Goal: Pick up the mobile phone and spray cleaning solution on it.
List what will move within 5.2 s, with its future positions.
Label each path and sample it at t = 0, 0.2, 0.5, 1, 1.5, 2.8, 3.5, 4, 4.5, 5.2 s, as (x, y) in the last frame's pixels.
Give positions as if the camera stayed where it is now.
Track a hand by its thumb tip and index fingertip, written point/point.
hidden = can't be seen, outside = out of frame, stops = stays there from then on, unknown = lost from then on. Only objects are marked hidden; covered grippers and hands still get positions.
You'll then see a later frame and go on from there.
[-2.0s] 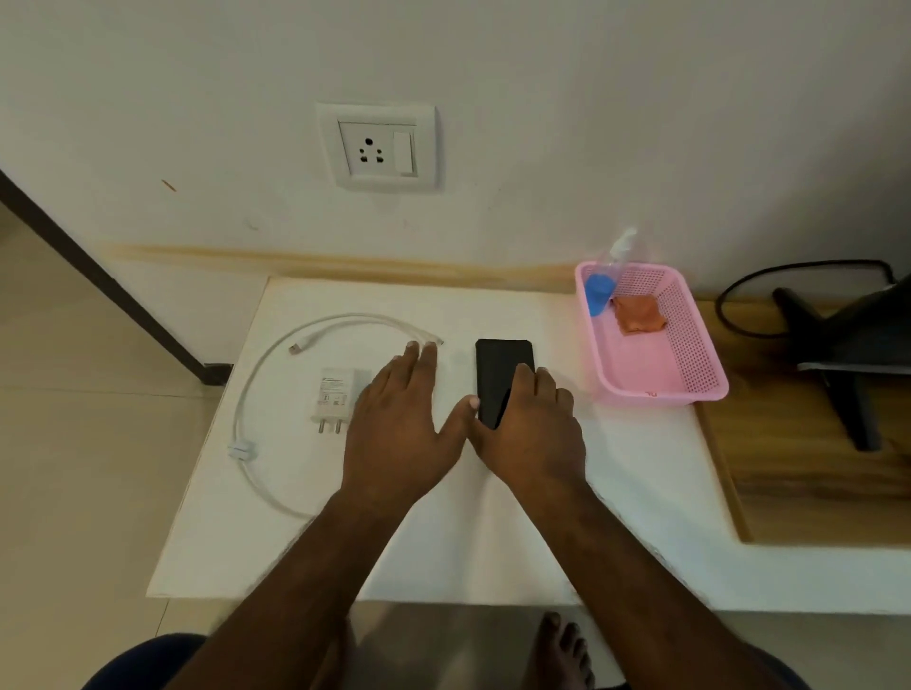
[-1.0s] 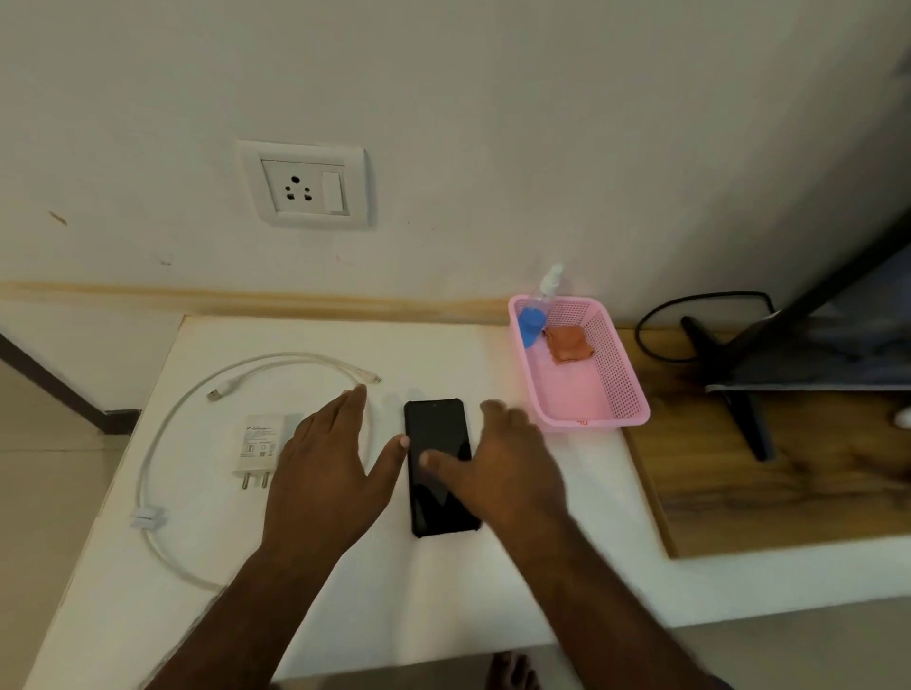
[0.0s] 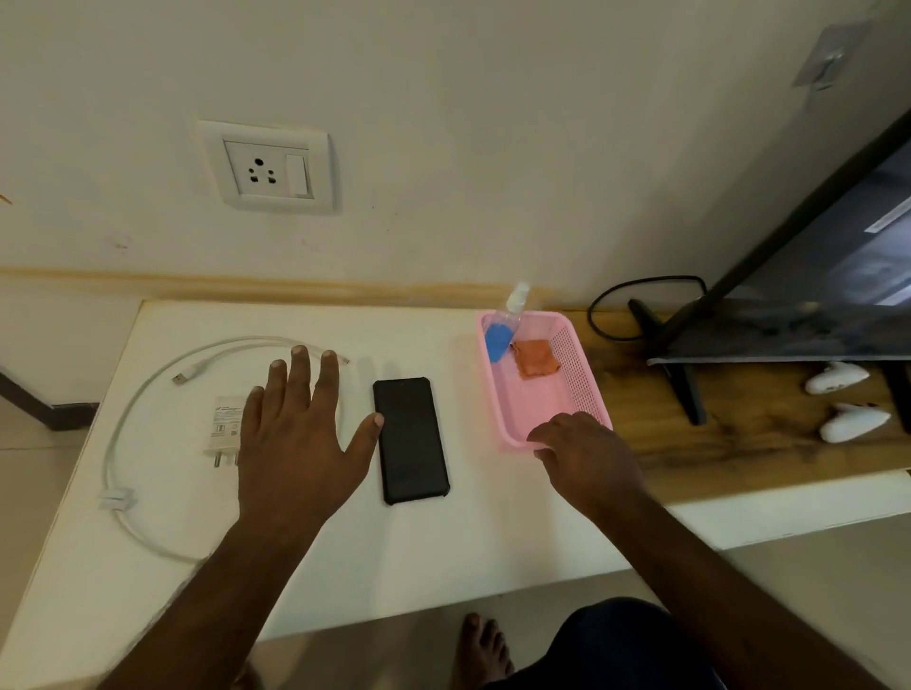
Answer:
pink plastic basket: (544, 378) (548, 399) stops
clear spray bottle with blue liquid: (504, 327) (504, 327) (504, 327) (504, 327) (514, 314) (381, 447) (574, 366) (594, 361) (581, 373) (598, 388)
small clear bottle cap: (520, 294) (520, 294) (520, 294) (520, 294) (532, 287) (290, 348) (441, 343) (498, 354) hidden hidden
left hand: (373, 412)/(323, 356) (378, 424)/(330, 370) (372, 490)/(340, 426) (380, 489)/(343, 428) (376, 491)/(341, 428) (280, 346)/(305, 344) (409, 346)/(400, 323) (455, 360)/(442, 355) (454, 442)/(380, 412) (446, 424)/(379, 412)
right hand: (540, 455)/(534, 442) (543, 481)/(537, 465) (523, 490)/(532, 444) (506, 330)/(541, 313) (510, 323)/(530, 311) (348, 421)/(353, 423) (501, 344)/(483, 350) (507, 346)/(503, 333) (498, 341)/(489, 340) (473, 353)/(483, 346)

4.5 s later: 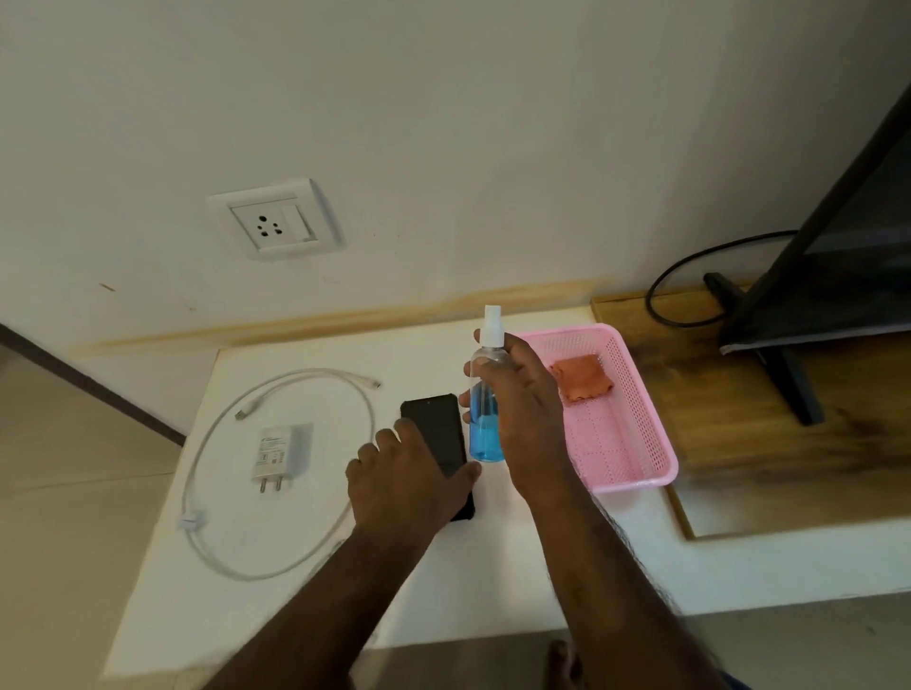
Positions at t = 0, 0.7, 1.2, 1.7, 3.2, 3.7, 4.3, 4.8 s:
black smartphone: (438, 448) (433, 447) (387, 446) (376, 455) (346, 430) (348, 431) (328, 419) (301, 410)
clear spray bottle with blue liquid: (488, 394) (495, 411) (463, 429) (441, 424) (386, 416) (392, 408) (403, 405) (379, 431)
left hand: (476, 462)/(403, 433) (470, 442)/(405, 433) (407, 438)/(367, 411) (362, 431)/(420, 445) (306, 402)/(375, 409) (306, 404)/(377, 411) (286, 397)/(362, 396) (254, 392)/(335, 387)
right hand: (485, 353)/(482, 352) (445, 372)/(466, 361) (399, 408)/(429, 392) (386, 411)/(411, 388) (359, 431)/(353, 347) (362, 419)/(362, 338) (369, 421)/(368, 342) (345, 456)/(328, 367)

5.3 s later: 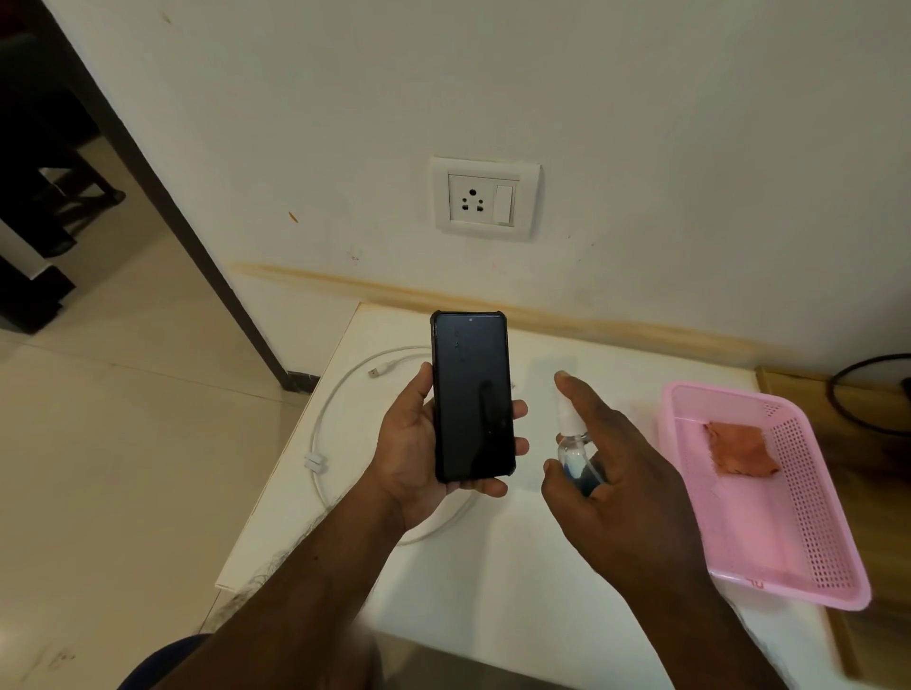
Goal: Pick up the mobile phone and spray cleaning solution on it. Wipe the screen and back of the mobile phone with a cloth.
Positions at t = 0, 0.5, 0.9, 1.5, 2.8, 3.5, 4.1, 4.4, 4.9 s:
black smartphone: (473, 396) (464, 391) (468, 392) (474, 399) (489, 410) (491, 409) (478, 407) (487, 412) (507, 427)
clear spray bottle with blue liquid: (576, 452) (586, 453) (652, 446) (649, 478) (646, 422) stops
orange cloth: (740, 448) (740, 448) (740, 448) (740, 448) (725, 436) (799, 393) (581, 391) (583, 375) (539, 358)
left hand: (435, 366)/(510, 384) (430, 362)/(504, 379) (438, 361)/(510, 380) (444, 369)/(516, 389) (459, 376)/(525, 394) (463, 374)/(529, 391) (444, 371)/(520, 393) (454, 378)/(528, 402) (481, 389)/(546, 408)
right hand: (534, 468)/(557, 382) (545, 464)/(564, 386) (598, 430)/(640, 387) (615, 464)/(631, 444) (718, 438)/(730, 446) (794, 400)/(778, 424) (589, 376)/(598, 371) (596, 355)/(603, 349) (538, 381)/(539, 345)

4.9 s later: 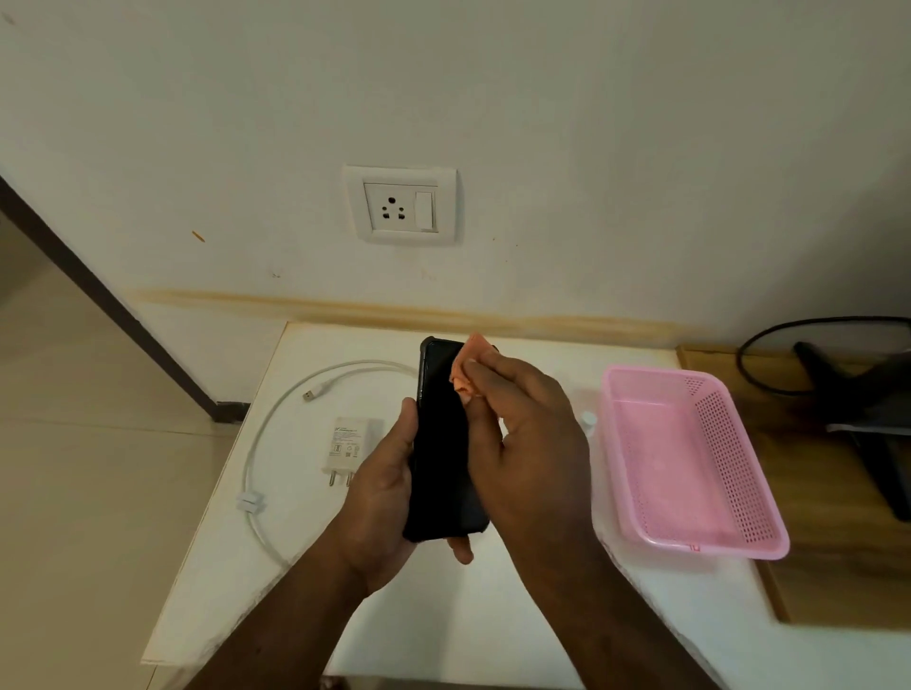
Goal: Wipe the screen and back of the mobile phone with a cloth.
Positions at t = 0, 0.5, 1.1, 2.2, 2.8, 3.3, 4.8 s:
black smartphone: (448, 438) (453, 442) (442, 442) (448, 438) (414, 417) (420, 426) (439, 436)
orange cloth: (471, 366) (477, 356) (428, 383) (471, 371) (462, 394) (432, 414) (526, 332)
left hand: (417, 403)/(485, 413) (422, 408)/(490, 427) (399, 399)/(481, 422) (398, 400)/(486, 425) (364, 385)/(451, 391) (379, 393)/(455, 404) (395, 398)/(482, 419)
right hand: (473, 389)/(471, 352) (496, 385)/(481, 342) (419, 418)/(421, 387) (489, 405)/(476, 358) (479, 405)/(471, 375) (433, 443)/(428, 412) (555, 350)/(554, 306)

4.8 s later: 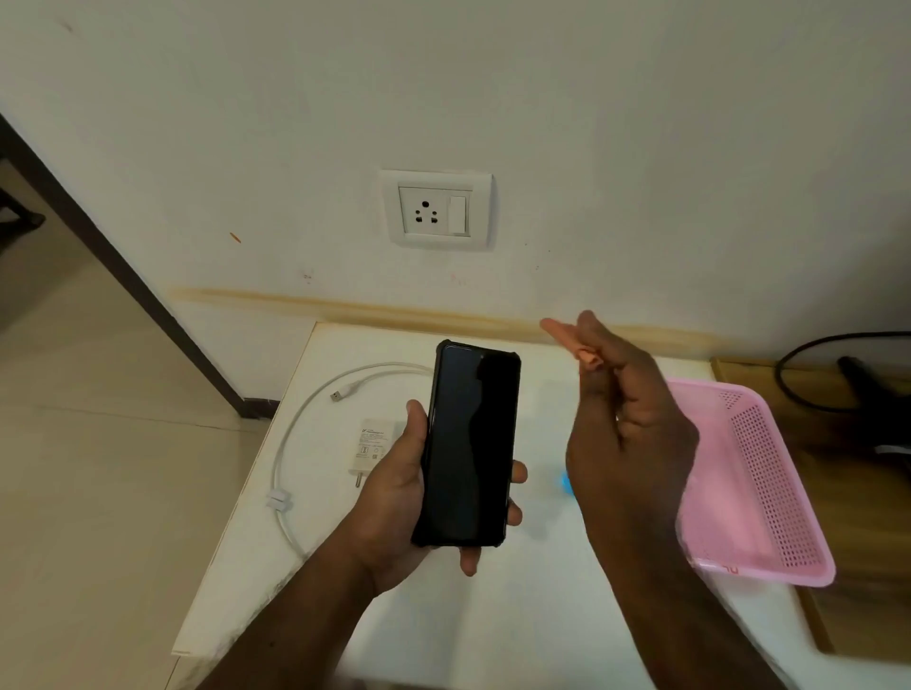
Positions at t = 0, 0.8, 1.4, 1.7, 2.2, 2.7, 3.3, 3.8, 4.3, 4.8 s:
black smartphone: (470, 444) (433, 419) (445, 427) (460, 443) (461, 447) (421, 410) (429, 415) (407, 411) (400, 406) (432, 420)
orange cloth: (572, 343) (499, 395) (426, 441) (472, 411) (440, 420) (408, 474) (415, 461) (439, 449) (403, 473) (486, 407)
left hand: (426, 403)/(514, 427) (382, 384)/(467, 396) (399, 398)/(468, 410) (425, 406)/(494, 419) (415, 401)/(484, 416) (370, 390)/(450, 394) (378, 389)/(454, 401) (355, 387)/(439, 386) (358, 393)/(423, 384) (385, 389)/(470, 396)
right hand: (595, 361)/(595, 316) (515, 389)/(496, 379) (427, 471)/(416, 434) (476, 430)/(468, 406) (446, 443)/(433, 415) (422, 505)/(403, 473) (424, 504)/(412, 459) (439, 483)/(430, 445) (397, 495)/(388, 461) (499, 403)/(483, 388)

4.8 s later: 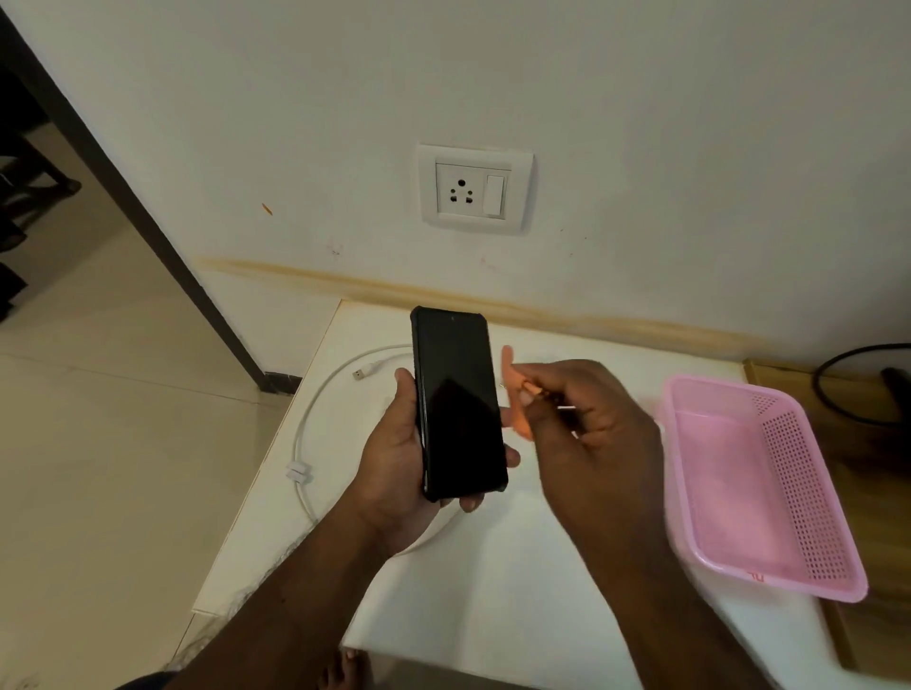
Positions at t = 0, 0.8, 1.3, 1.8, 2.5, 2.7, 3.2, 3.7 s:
black smartphone: (458, 403) (460, 409) (440, 397) (420, 389) (483, 422) (468, 412) (414, 378) (439, 390)
orange cloth: (518, 393) (491, 415) (474, 436) (450, 452) (470, 424) (469, 472) (511, 497) (533, 528)
left hand: (413, 368)/(498, 381) (412, 373)/(489, 401) (390, 367)/(478, 383) (374, 367)/(451, 365) (452, 389)/(512, 419) (427, 381)/(496, 403) (368, 350)/(461, 362) (397, 360)/(487, 381)
right hand: (532, 389)/(516, 373) (516, 438)/(484, 416) (484, 451)/(463, 436) (444, 458)/(439, 441) (473, 413)/(456, 396) (460, 442)/(447, 438) (504, 477)/(502, 483) (542, 506)/(563, 500)

